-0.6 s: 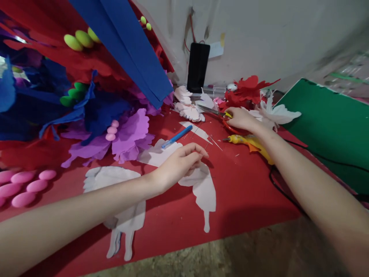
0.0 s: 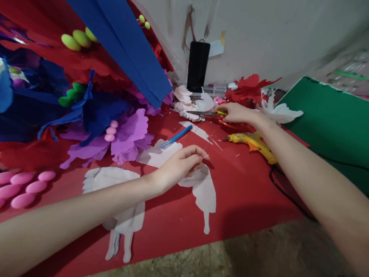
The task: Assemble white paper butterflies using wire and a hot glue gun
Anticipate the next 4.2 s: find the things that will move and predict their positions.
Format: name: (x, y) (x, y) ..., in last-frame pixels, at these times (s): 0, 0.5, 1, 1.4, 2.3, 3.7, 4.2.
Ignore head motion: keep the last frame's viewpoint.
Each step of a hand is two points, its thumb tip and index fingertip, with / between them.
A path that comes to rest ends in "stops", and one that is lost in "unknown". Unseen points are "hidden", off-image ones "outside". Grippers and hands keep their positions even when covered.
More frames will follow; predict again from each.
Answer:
thin white wire: (206, 156) (205, 156) (205, 156) (219, 171) (226, 195) (225, 190) (220, 187)
left hand: (200, 159)/(205, 162) (200, 159)/(205, 160) (204, 160)/(202, 154) (210, 163)/(205, 166) (205, 193)/(207, 197) unknown
right hand: (225, 121)/(212, 114) (219, 117)/(209, 108) (212, 155)/(206, 159) (224, 168)/(221, 172) (234, 184)/(234, 191) (232, 182)/(231, 189) (228, 179)/(225, 185)

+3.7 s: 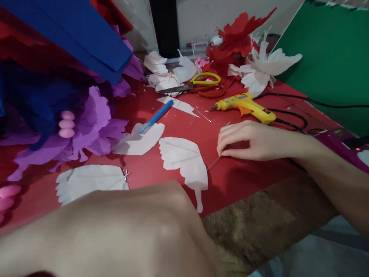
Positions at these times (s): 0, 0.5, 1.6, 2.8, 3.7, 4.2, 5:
thin white wire: (214, 163) (208, 161) (200, 167) (203, 165) (200, 168) (204, 169) (208, 167)
thin white wire: (186, 160) hidden (195, 165) stops
right hand: (220, 153)/(221, 161) (216, 151)/(214, 158) (209, 147)/(201, 150) (196, 178)/(207, 147) (199, 176)/(211, 152) (197, 179)/(206, 153) (206, 179)/(205, 149)

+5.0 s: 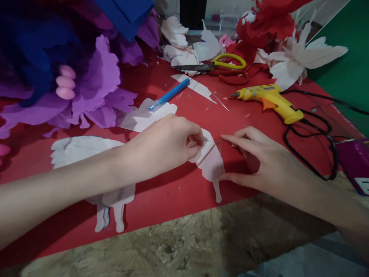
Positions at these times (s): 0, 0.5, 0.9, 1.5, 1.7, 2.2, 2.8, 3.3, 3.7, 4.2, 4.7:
left hand: (191, 144)/(200, 151) (194, 149)/(203, 153) (195, 148)/(204, 152) (197, 147)/(209, 153) (198, 147)/(209, 152) (210, 156)/(208, 154) (208, 163)/(208, 150) stops

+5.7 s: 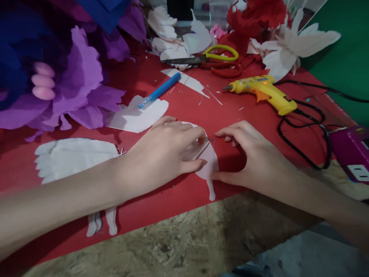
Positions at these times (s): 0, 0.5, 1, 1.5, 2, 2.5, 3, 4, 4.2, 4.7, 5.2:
thin white wire: (214, 155) (211, 155) (209, 153) (209, 153) (207, 147) (208, 150) (210, 156) stops
left hand: (201, 160)/(200, 147) (201, 160)/(199, 149) (199, 158)/(192, 151) (195, 153)/(190, 149) (209, 155)/(198, 157) (212, 156)/(202, 143) (198, 147)/(206, 134) (200, 152)/(208, 129) (212, 161)/(209, 127) (213, 167)/(210, 125) (213, 163)/(210, 124)
right hand: (209, 170)/(215, 139) (206, 172)/(211, 138) (227, 142)/(223, 128) (234, 152)/(222, 155) (234, 159)/(220, 163) (234, 160)/(223, 164) (231, 163)/(219, 162) (228, 168)/(216, 166) stops

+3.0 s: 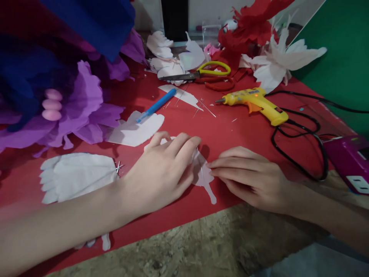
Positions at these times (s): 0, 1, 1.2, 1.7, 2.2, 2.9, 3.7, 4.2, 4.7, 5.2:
yellow hot glue gun: (255, 100) (255, 100) (255, 100) (255, 100) (255, 100) (255, 99) (301, 60) (264, 106) (246, 125) (242, 127)
left hand: (190, 161)/(199, 148) (193, 166)/(201, 142) (204, 175)/(201, 141) (206, 180)/(202, 139) (206, 176)/(202, 138) (207, 180)/(196, 155) (204, 179)/(196, 154) (204, 180)/(195, 152) (205, 176)/(195, 151) (207, 178)/(196, 151)
right hand: (222, 177)/(211, 176) (219, 181)/(209, 179) (220, 180)/(209, 178) (219, 180)/(210, 178) (220, 180)/(210, 179) (263, 110)/(263, 96) (287, 96)/(297, 81) (249, 140)/(267, 106) (243, 147)/(254, 130) (241, 146)/(256, 136)

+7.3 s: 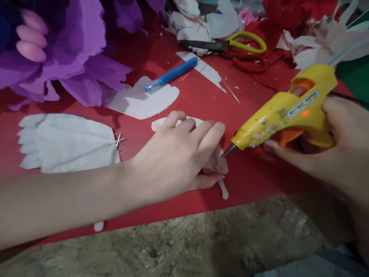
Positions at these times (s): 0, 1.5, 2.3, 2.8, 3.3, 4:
yellow hot glue gun: (291, 112) (279, 120) (279, 120) (280, 120) (289, 118) (284, 112)
right hand: (265, 141)/(295, 119) (258, 147)/(288, 130) (259, 145)/(293, 131) (259, 145)/(293, 129) (267, 144)/(302, 131) (256, 138)/(293, 125)

